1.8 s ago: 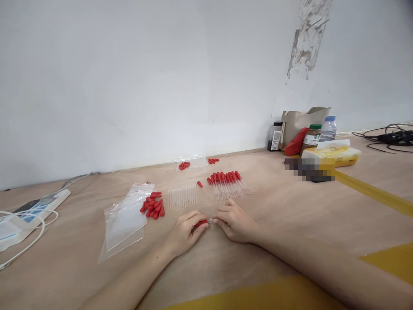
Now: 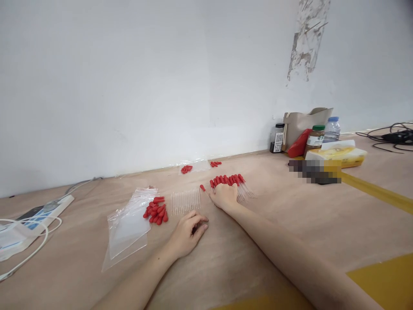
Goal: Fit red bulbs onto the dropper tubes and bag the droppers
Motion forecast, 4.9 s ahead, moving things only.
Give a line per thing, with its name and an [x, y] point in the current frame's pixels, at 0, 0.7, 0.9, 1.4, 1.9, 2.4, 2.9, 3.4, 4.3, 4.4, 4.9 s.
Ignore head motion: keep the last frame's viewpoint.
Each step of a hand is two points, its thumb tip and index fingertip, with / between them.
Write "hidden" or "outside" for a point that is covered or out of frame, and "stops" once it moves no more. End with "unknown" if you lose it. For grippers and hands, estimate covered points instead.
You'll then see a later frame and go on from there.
red rubber bulb: hidden hidden hidden hidden [188, 205] [202, 216] [207, 224] [206, 230] [215, 210] [217, 191] [212, 182]
clear dropper tube: hidden hidden hidden hidden [215, 194] [217, 213] [216, 221] [217, 226] [226, 210] [226, 199] hidden
left hand: [207, 225]/[210, 224] [187, 204]/[186, 206] [162, 189]/[161, 191] [161, 196]/[160, 194] [186, 206]/[189, 202] [206, 219]/[207, 219] [208, 224]/[213, 223] [211, 232]/[213, 234] [207, 228]/[212, 226] stops
right hand: [209, 187]/[217, 193] [208, 191]/[210, 196] [203, 195]/[205, 197] [199, 196]/[200, 197] [219, 196]/[215, 193] [224, 215]/[221, 217] [223, 220]/[216, 221] [224, 225]/[221, 229] [232, 210]/[229, 212] [230, 203]/[229, 207] [215, 189]/[218, 192]

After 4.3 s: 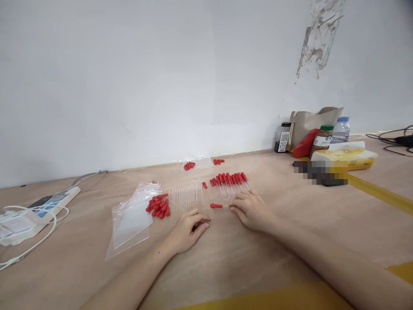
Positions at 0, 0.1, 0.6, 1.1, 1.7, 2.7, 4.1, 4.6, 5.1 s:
red rubber bulb: [216, 206] [219, 187] [214, 179] hidden hidden hidden hidden hidden hidden
clear dropper tube: [227, 207] [227, 196] hidden hidden hidden hidden hidden hidden hidden
red rubber bulb: hidden hidden hidden hidden hidden [191, 202] [203, 223] [201, 212] [210, 177]
clear dropper tube: hidden hidden hidden hidden hidden [218, 192] [214, 220] [213, 213] [216, 186]
left hand: [208, 223]/[213, 222] [208, 223]/[213, 221] [207, 224]/[213, 222] [207, 223]/[213, 221] [172, 190]/[171, 191] [192, 202]/[191, 200] [209, 222]/[211, 224] [203, 215]/[205, 206] [206, 220]/[207, 221]
right hand: [233, 206]/[230, 209] [232, 200]/[230, 204] [217, 185]/[220, 189] [208, 188]/[211, 190] [208, 188]/[206, 187] [226, 196]/[221, 195] [219, 217]/[216, 221] [219, 213]/[220, 217] [218, 187]/[221, 194]

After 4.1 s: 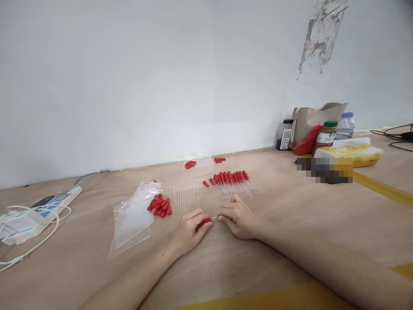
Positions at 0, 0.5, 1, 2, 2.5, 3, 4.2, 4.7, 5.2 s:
red rubber bulb: [205, 222] [203, 211] [211, 176] hidden hidden hidden hidden hidden hidden
clear dropper tube: [216, 219] [215, 212] [217, 185] hidden hidden hidden hidden hidden hidden
red rubber bulb: hidden hidden hidden hidden hidden hidden [205, 212] [209, 223] [204, 227]
clear dropper tube: hidden hidden hidden hidden hidden [230, 189] [218, 211] [219, 219] [218, 223]
left hand: [211, 221]/[213, 223] [204, 214]/[207, 205] [208, 219]/[208, 220] [202, 212]/[203, 215] [154, 191]/[150, 195] [160, 190]/[154, 195] [208, 214]/[210, 213] [211, 224]/[215, 224] [211, 228]/[215, 226]
right hand: [221, 216]/[218, 220] [221, 212]/[221, 215] [220, 185]/[223, 192] [208, 189]/[211, 191] [201, 192]/[201, 193] [230, 193]/[230, 195] [227, 214]/[225, 217] [227, 219]/[224, 222] [223, 221]/[225, 226]

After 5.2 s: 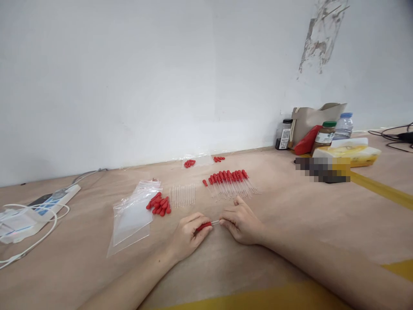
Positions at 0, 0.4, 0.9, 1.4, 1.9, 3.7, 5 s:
red rubber bulb: [203, 226] [203, 216] [208, 174] [207, 179] hidden hidden hidden
clear dropper tube: [217, 222] [213, 216] [215, 183] hidden hidden hidden hidden
clear dropper tube: hidden hidden hidden hidden hidden [240, 189] [214, 210]
clear zip bag: [134, 215] [134, 215] [134, 215] [134, 215] [134, 215] [145, 208] [151, 215]
left hand: [211, 227]/[215, 225] [206, 219]/[210, 215] [205, 220]/[206, 219] [204, 221]/[206, 222] [166, 194]/[163, 197] [178, 183]/[181, 186] [203, 213]/[208, 211]
right hand: [222, 220]/[224, 225] [219, 218]/[220, 222] [215, 184]/[218, 191] [208, 186]/[215, 189] [198, 190]/[200, 187] [238, 194]/[234, 186] [222, 213]/[217, 213]

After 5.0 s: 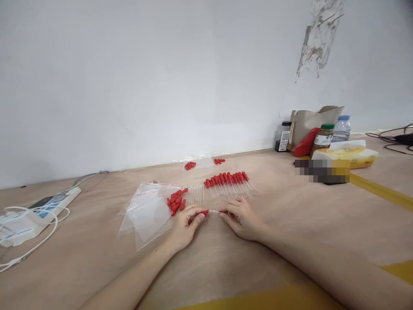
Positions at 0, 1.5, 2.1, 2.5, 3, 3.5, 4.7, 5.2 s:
red rubber bulb: [204, 213] [206, 221] [240, 176] [238, 175] hidden hidden hidden hidden
red rubber bulb: hidden hidden hidden hidden hidden [184, 178] [205, 219] [205, 224]
left hand: [204, 214]/[209, 213] [206, 222]/[211, 217] [206, 221]/[212, 220] [205, 220]/[205, 224] [188, 190]/[188, 187] [188, 181]/[190, 179] [209, 220]/[211, 222] [211, 225]/[214, 228]
right hand: [223, 215]/[218, 215] [223, 218]/[220, 220] [238, 180]/[241, 186] [236, 180]/[240, 186] [206, 192]/[206, 189] [204, 188]/[204, 185] [223, 216]/[214, 216] [222, 219]/[218, 222]

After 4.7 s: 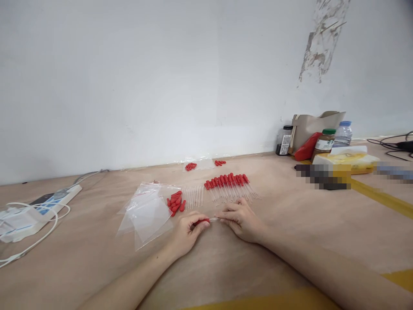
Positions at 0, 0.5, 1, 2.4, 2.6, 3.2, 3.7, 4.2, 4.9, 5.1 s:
red rubber bulb: [205, 220] [204, 226] [206, 225] [211, 180] [211, 180] hidden hidden hidden hidden hidden
clear dropper tube: [216, 219] [216, 223] [214, 224] [215, 189] hidden hidden hidden hidden hidden hidden
clear dropper tube: hidden hidden hidden hidden hidden hidden [228, 193] [219, 207] [216, 214] [216, 217]
left hand: [209, 222]/[211, 224] [211, 227]/[213, 230] [210, 225]/[214, 227] [204, 224]/[205, 226] [204, 224]/[206, 226] [185, 197]/[183, 201] [182, 189]/[179, 189] [201, 212]/[201, 210] [207, 216]/[209, 216] [207, 218]/[209, 219]
right hand: [223, 218]/[214, 217] [222, 222]/[218, 224] [218, 223]/[218, 227] [212, 189]/[218, 193] [209, 189]/[215, 192] [204, 194]/[204, 196] [230, 199]/[225, 195] [230, 211]/[227, 212] [225, 217]/[225, 220] [225, 219]/[224, 223]

